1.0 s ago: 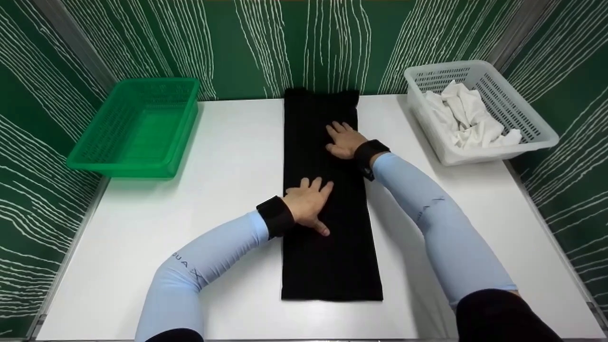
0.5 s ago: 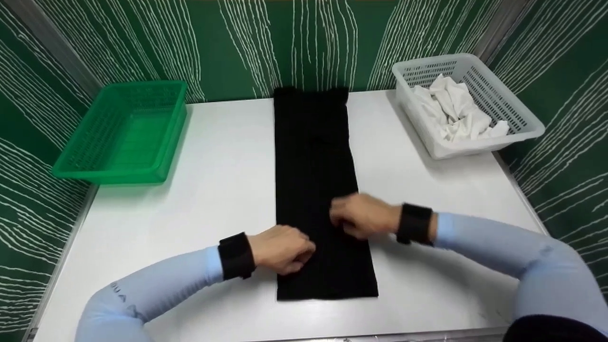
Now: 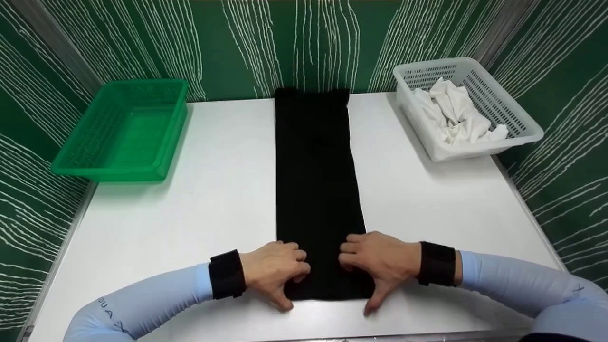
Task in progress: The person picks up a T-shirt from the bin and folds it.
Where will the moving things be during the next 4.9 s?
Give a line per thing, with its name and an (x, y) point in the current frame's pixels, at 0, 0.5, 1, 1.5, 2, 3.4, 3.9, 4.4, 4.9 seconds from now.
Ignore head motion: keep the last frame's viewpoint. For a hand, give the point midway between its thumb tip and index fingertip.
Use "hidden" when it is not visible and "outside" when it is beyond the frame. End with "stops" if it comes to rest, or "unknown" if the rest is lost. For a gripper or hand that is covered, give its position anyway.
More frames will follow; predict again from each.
black T-shirt: (317, 195) (318, 194) (318, 189) (316, 166) (315, 151) stops
left hand: (303, 293) (309, 279) (308, 263) (304, 200) (302, 138) (309, 175) (297, 188) (301, 194) (297, 194)
right hand: (370, 288) (372, 281) (368, 267) (367, 210) (356, 146) (342, 173) (366, 182) (360, 184) (366, 194)

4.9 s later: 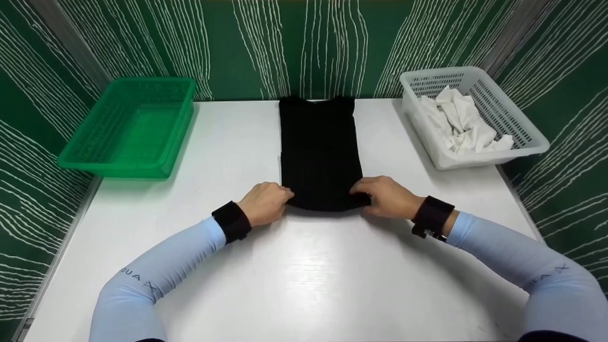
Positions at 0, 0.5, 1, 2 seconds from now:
black T-shirt: (320, 155) (319, 168) (318, 164) (318, 156)
left hand: (300, 197) (300, 218) (296, 174) (299, 131)
right hand: (369, 199) (372, 210) (368, 163) (348, 124)

